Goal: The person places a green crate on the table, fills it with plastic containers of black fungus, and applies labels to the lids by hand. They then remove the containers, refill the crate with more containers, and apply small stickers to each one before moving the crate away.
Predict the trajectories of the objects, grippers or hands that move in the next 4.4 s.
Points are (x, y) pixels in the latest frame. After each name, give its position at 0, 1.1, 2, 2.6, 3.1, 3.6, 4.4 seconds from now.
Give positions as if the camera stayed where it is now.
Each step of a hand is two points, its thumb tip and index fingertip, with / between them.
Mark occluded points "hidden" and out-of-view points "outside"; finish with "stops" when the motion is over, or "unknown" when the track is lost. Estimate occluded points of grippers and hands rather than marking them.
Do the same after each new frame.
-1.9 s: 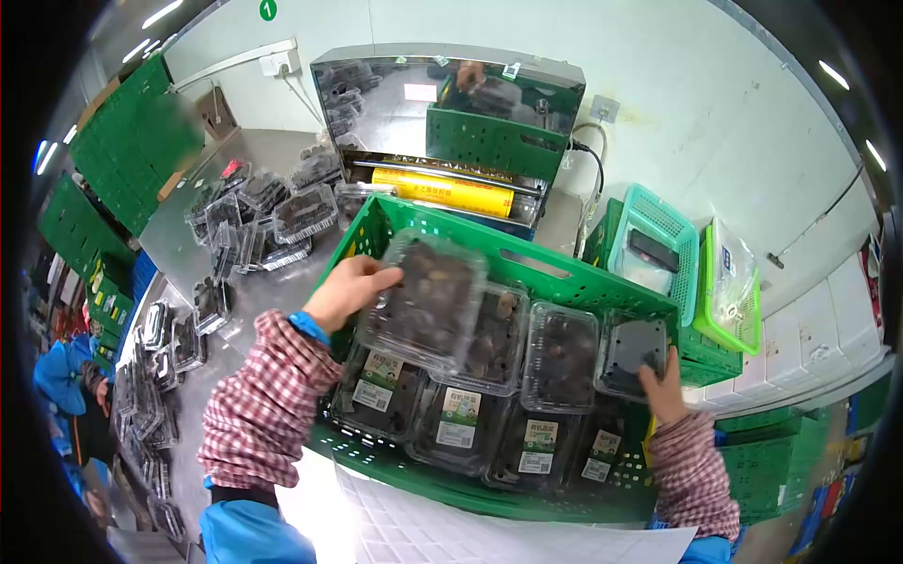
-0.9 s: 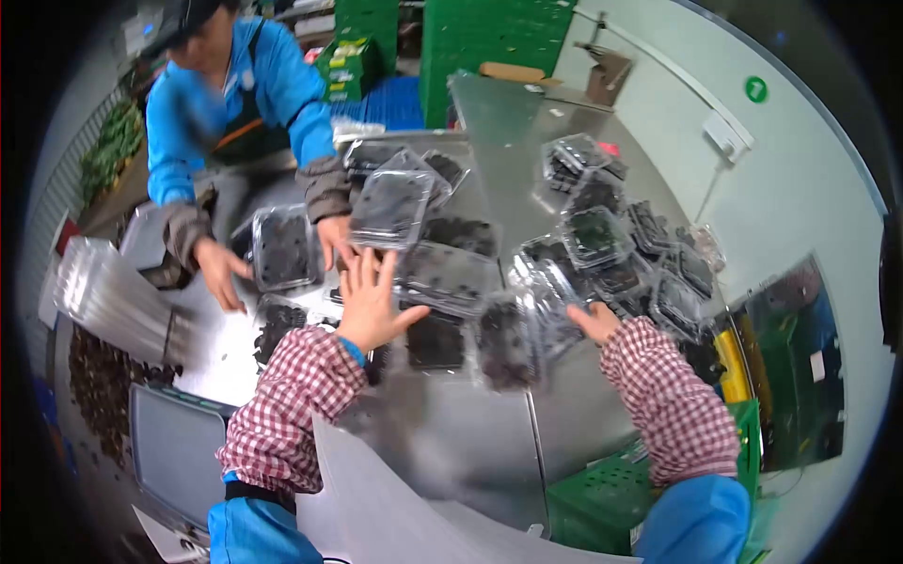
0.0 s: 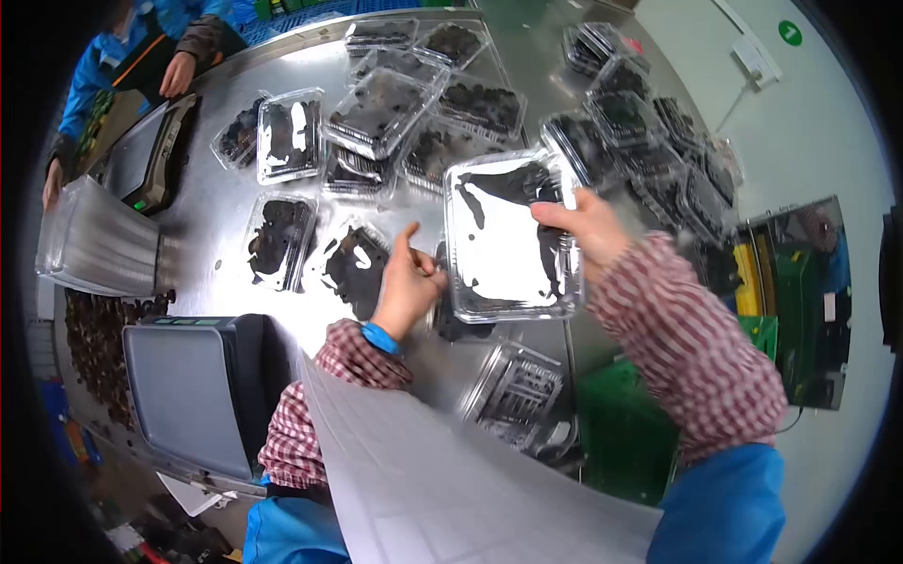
clear box of black fungus: (511, 237) (490, 329) (697, 515) (661, 528) stops
clear box of black fungus: (356, 268) (385, 337) (701, 444) (675, 487) stops
clear box of black fungus: (511, 395) (511, 395) (511, 395) (511, 395) (650, 435) (718, 543) outside
left hand: (445, 274)/(416, 229) (359, 364)/(364, 331) (729, 472)/(708, 465) (533, 415)/(514, 371) (603, 503)/(621, 457) outside (404, 490)/(374, 479)
right hand: (537, 214)/(539, 205) (506, 324)/(505, 296) (702, 518)/(696, 504) (676, 540)/(700, 532) outside/(701, 532) outside/(733, 547) outside

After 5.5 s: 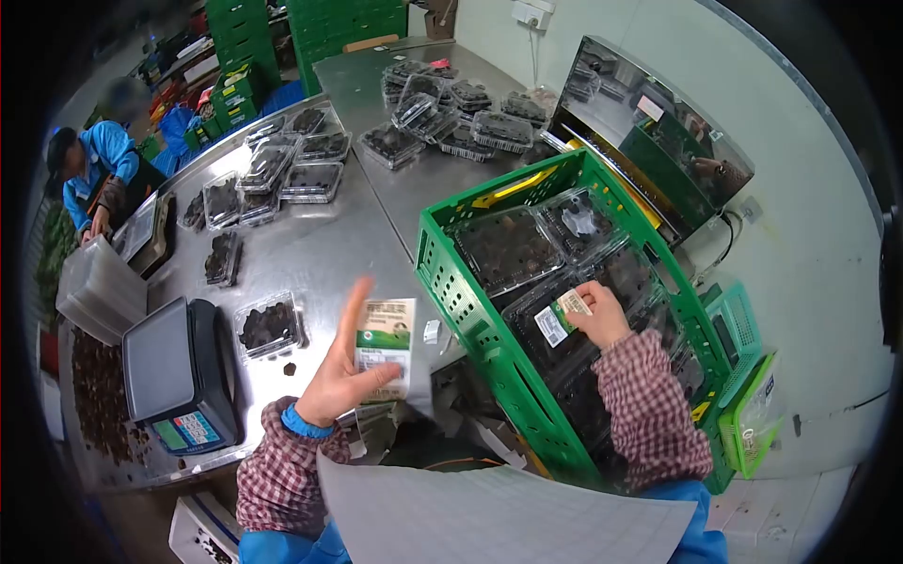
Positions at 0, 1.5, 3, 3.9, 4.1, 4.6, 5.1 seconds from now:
strip of product labels: (384, 345) (430, 298) (601, 374) (645, 402) (577, 401) (646, 397) (623, 380)
green and white product label: hidden hidden hidden hidden (694, 353) (607, 387) (607, 387)
left hand: (399, 363)/(379, 292) (411, 318)/(429, 256) (586, 386)/(575, 378) (653, 408)/(647, 393) (581, 428)/(573, 408) (636, 397)/(644, 376) (625, 405)/(634, 336)
right hand: (573, 316)/(580, 293) (504, 248)/(530, 201) (662, 342)/(667, 322) (671, 404)/(676, 371) (704, 358)/(702, 348) (664, 417)/(682, 350) (674, 330)/(680, 313)

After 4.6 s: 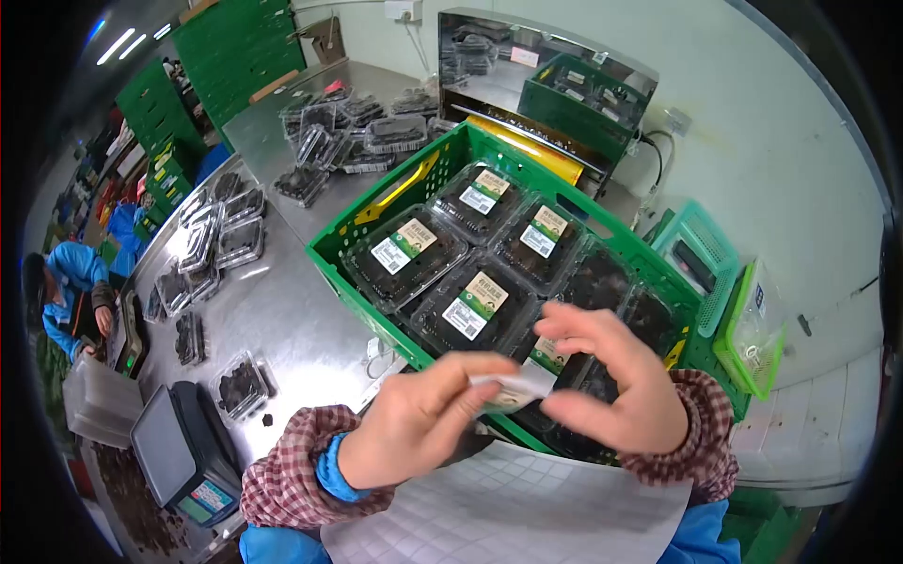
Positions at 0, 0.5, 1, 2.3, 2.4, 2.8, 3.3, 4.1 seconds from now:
strip of product labels: (511, 388) (483, 371) (570, 419) (353, 419) (328, 430) (316, 489) (306, 496) hidden
sheet of small stickers: hidden hidden hidden hidden hidden (365, 491) (302, 498) (256, 522)
left hand: (494, 390)/(503, 363) (490, 400)/(490, 317) (559, 439)/(551, 423) (338, 428)/(333, 392) (320, 432)/(310, 403) (301, 485)/(309, 486) (289, 490)/(294, 496) (247, 496)/(241, 480)
right hand: (549, 404)/(552, 320) (612, 278)/(616, 256) (631, 390)/(626, 374) (672, 340)/(680, 275) (670, 489)/(629, 416) (395, 474)/(390, 464) (320, 492)/(319, 479) (291, 520)/(292, 504)

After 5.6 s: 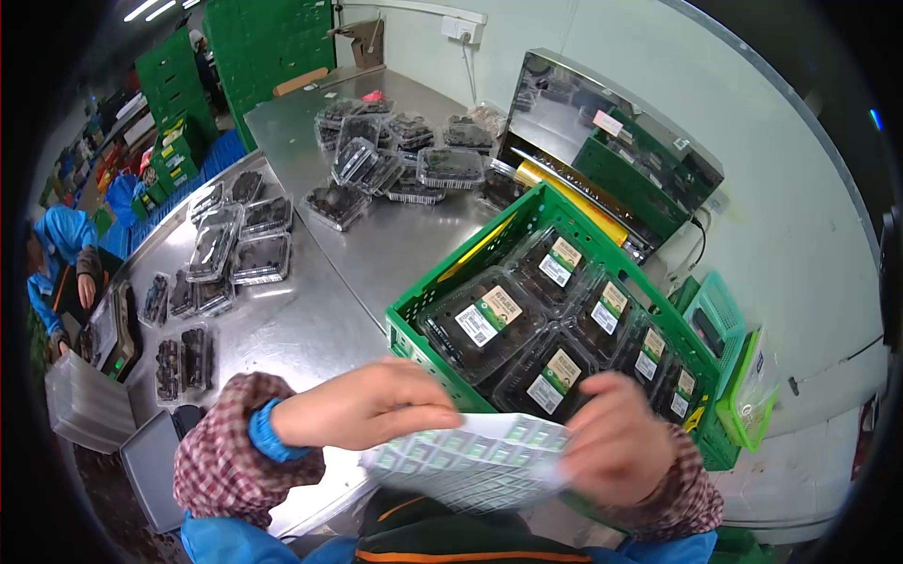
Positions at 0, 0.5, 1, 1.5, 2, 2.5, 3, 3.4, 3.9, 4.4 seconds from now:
sheet of small stickers: (466, 458) (403, 442) (496, 469) (561, 493) (555, 496) (506, 490) (575, 497) (614, 490) (626, 450) (589, 435)
left hand: (447, 441)/(450, 434) (329, 510)/(349, 502) (561, 434)/(564, 417) (605, 445)/(628, 418) (622, 453)/(617, 432) (603, 434)/(592, 422) (467, 504)/(482, 494) (534, 502)/(557, 482) (600, 441)/(613, 426) (584, 392)/(581, 383)
right hand: (563, 429)/(562, 416) (569, 336)/(572, 339) (605, 456)/(619, 428) (646, 463)/(645, 455) (645, 477)/(653, 451) (648, 444)/(652, 439) (644, 421)/(656, 406) (660, 453)/(664, 453) (679, 380)/(688, 364) (618, 414)/(618, 394)

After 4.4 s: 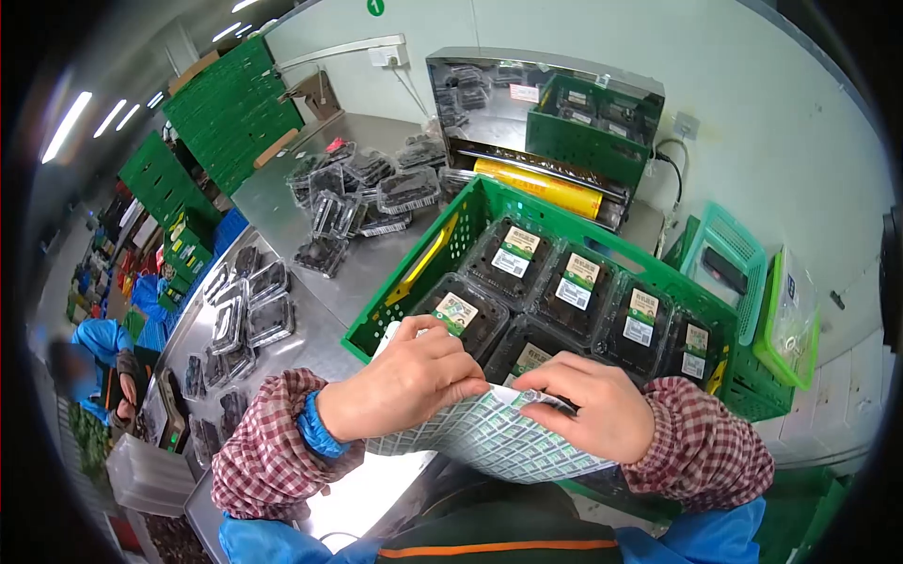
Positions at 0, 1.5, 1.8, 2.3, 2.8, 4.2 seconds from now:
green plastic crate: (543, 324) (543, 324) (543, 324) (543, 324) (543, 324) (591, 355)
sheet of small stickers: (494, 437) (504, 417) (512, 419) (539, 428) (566, 424) (356, 253)
left hand: (481, 391)/(477, 382) (507, 391)/(521, 376) (532, 401)/(544, 372) (561, 401)/(562, 393) (573, 393)/(574, 386) (427, 242)/(415, 260)
right hand: (531, 411)/(525, 389) (590, 270)/(592, 270) (590, 312)/(581, 289) (657, 343)/(655, 332) (725, 300)/(713, 290) (714, 417)/(708, 415)

